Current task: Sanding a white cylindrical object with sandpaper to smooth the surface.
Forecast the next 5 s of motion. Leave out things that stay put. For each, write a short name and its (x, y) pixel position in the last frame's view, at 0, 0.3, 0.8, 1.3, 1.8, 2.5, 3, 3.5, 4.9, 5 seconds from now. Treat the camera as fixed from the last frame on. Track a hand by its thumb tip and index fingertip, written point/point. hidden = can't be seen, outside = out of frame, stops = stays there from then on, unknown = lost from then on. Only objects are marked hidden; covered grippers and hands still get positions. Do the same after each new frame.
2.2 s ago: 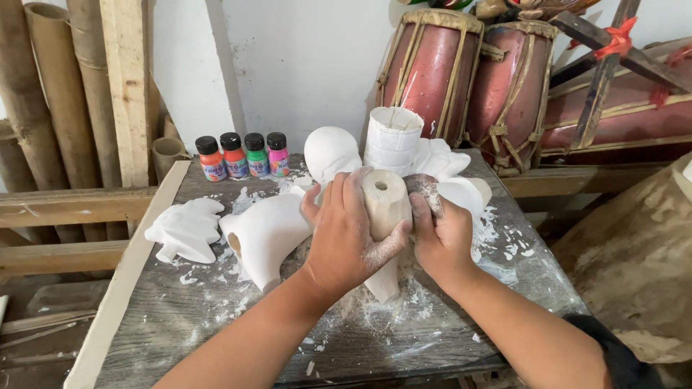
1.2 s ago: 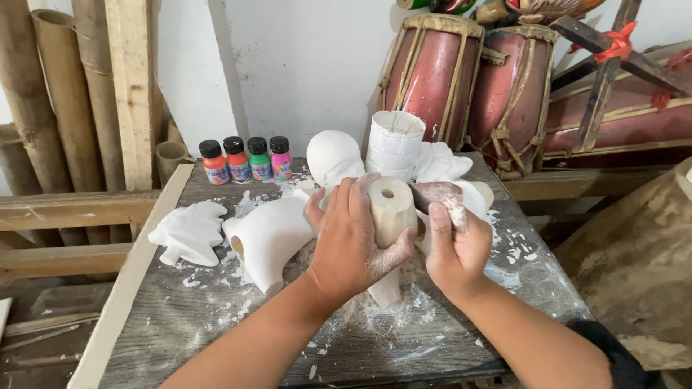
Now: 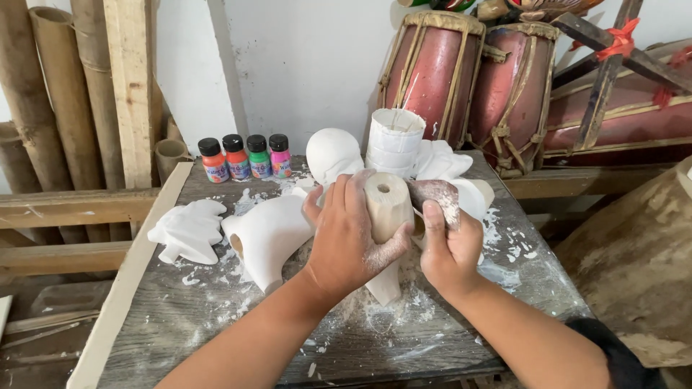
right hand: (432, 203)/(426, 241) (429, 198)/(427, 238) (429, 196)/(425, 236) (417, 196)/(423, 230) (423, 199)/(420, 235) (419, 199)/(420, 231) (422, 191)/(420, 231) (427, 197)/(425, 232) stops

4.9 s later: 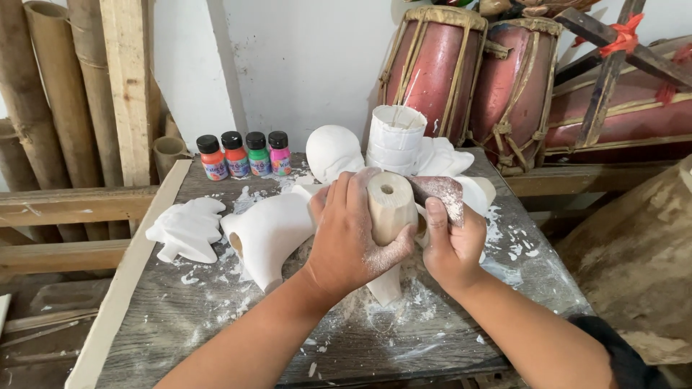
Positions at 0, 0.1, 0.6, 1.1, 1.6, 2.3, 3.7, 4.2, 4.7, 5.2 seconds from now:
left hand: (412, 231)/(375, 173) (409, 229)/(373, 173) (412, 237)/(380, 176) (409, 227)/(371, 172) (412, 229)/(374, 173) (411, 228)/(372, 174) (412, 232)/(380, 172) (405, 238)/(386, 186) stops
right hand: (433, 199)/(429, 231) (428, 198)/(427, 230) (440, 199)/(430, 232) (431, 201)/(428, 233) (437, 202)/(434, 239) (420, 200)/(421, 232) (430, 196)/(431, 234) (433, 184)/(428, 216) (427, 195)/(415, 191) (432, 204)/(413, 190)

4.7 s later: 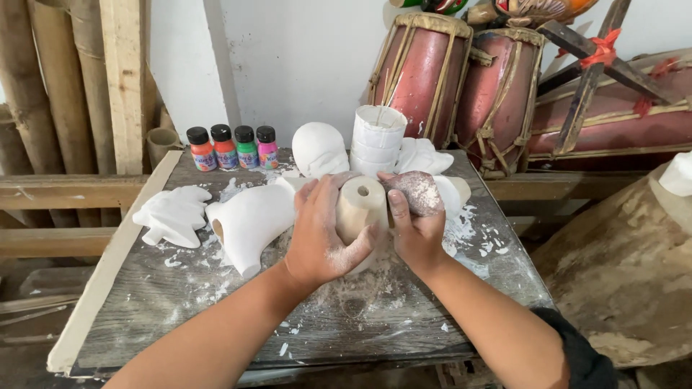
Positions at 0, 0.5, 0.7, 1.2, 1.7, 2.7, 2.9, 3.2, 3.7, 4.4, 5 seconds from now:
dusty reddish-brown sandpaper: (417, 190) (410, 194) (421, 188) (421, 200) (415, 197) (416, 199) (412, 213) (413, 206) (411, 215) (415, 193) (415, 200)
left hand: (380, 226)/(358, 179) (382, 221)/(353, 178) (383, 218)/(353, 171) (385, 222)/(357, 173) (389, 234)/(361, 191) (390, 230)/(358, 191) (388, 234)/(353, 198) (392, 231)/(358, 194) (388, 233)/(354, 194) (390, 233)/(359, 194) (391, 236)/(355, 203)
right hand: (393, 187)/(383, 183) (395, 194)/(379, 181) (398, 193)/(392, 177) (405, 203)/(396, 201) (400, 190)/(383, 185) (396, 197)/(391, 173) (389, 214)/(380, 190) (397, 207)/(392, 172) (389, 212)/(386, 187) (402, 194)/(397, 171) (388, 222)/(389, 190)

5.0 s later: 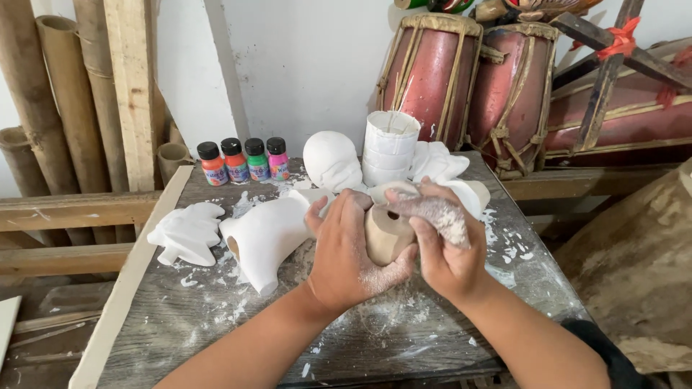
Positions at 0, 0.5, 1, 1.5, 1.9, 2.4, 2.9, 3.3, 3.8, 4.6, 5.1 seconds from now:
dusty reddish-brown sandpaper: (439, 214) (441, 209) (445, 239) (452, 238) (451, 216) (450, 220) (446, 233) (448, 210) (448, 212) (447, 205) (422, 195)
left hand: (415, 252)/(374, 217) (412, 254)/(372, 220) (411, 250)/(377, 210) (411, 251)/(379, 210) (413, 254)/(381, 210) (412, 252)/(380, 212) (412, 250)/(377, 210) (414, 250)/(373, 209) (412, 254)/(374, 213) (414, 255)/(373, 212) (406, 232)/(376, 190)
right hand: (411, 237)/(411, 203) (431, 209)/(423, 194) (424, 237)/(414, 210) (437, 235)/(408, 222) (438, 216)/(424, 201) (432, 223)/(419, 206) (430, 234)/(409, 214) (437, 213)/(420, 203) (429, 213)/(415, 203) (427, 209)/(421, 192) (420, 207)/(410, 231)

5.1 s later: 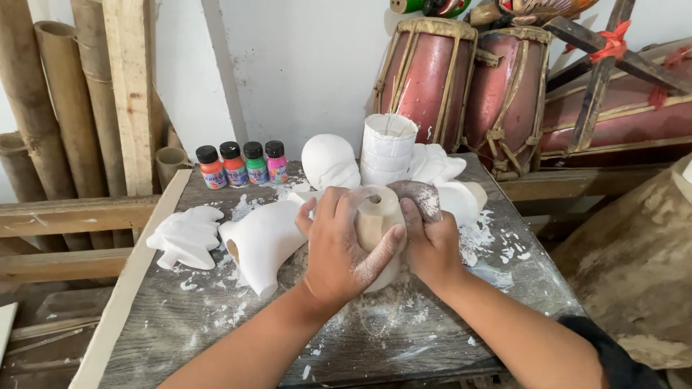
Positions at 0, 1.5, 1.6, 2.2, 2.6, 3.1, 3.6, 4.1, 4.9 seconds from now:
dusty reddish-brown sandpaper: (419, 197) (422, 203) (432, 206) (436, 211) (428, 205) (446, 210) (427, 201) (420, 202) (435, 202)
right hand: (417, 209)/(408, 232) (399, 194)/(402, 228) (413, 203)/(411, 238) (422, 206)/(419, 236) (406, 196)/(409, 233) (428, 205)/(419, 233) stops

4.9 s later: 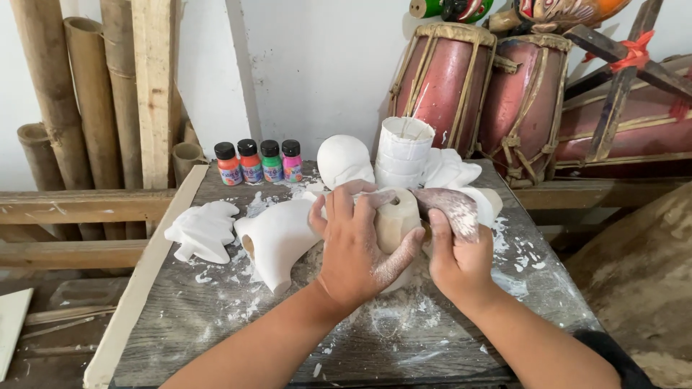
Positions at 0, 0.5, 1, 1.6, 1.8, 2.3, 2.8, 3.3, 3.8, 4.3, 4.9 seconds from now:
pale carved wooden puppet torso: (396, 232) (396, 232) (398, 227) (394, 229) (408, 241) (407, 245) (397, 230) (399, 235) stops
dusty reddish-brown sandpaper: (452, 207) (438, 202) (457, 198) (466, 191) (467, 190) (462, 190) (451, 211) (444, 207) (454, 212) (459, 214) (462, 212)
left hand: (420, 236)/(384, 204) (429, 248)/(387, 195) (406, 225)/(384, 183) (423, 244)/(379, 179) (428, 263)/(395, 187) (436, 263)/(396, 195) (420, 233)/(378, 178) (424, 241)/(383, 187) stops
right hand: (439, 209)/(431, 239) (431, 196)/(426, 228) (445, 195)/(441, 229) (464, 195)/(455, 221) (463, 185)/(454, 213) (455, 183)/(444, 211) (439, 203)/(437, 235) (429, 201)/(433, 236) (443, 213)/(441, 247) (450, 214)/(446, 253) (451, 209)/(445, 245)

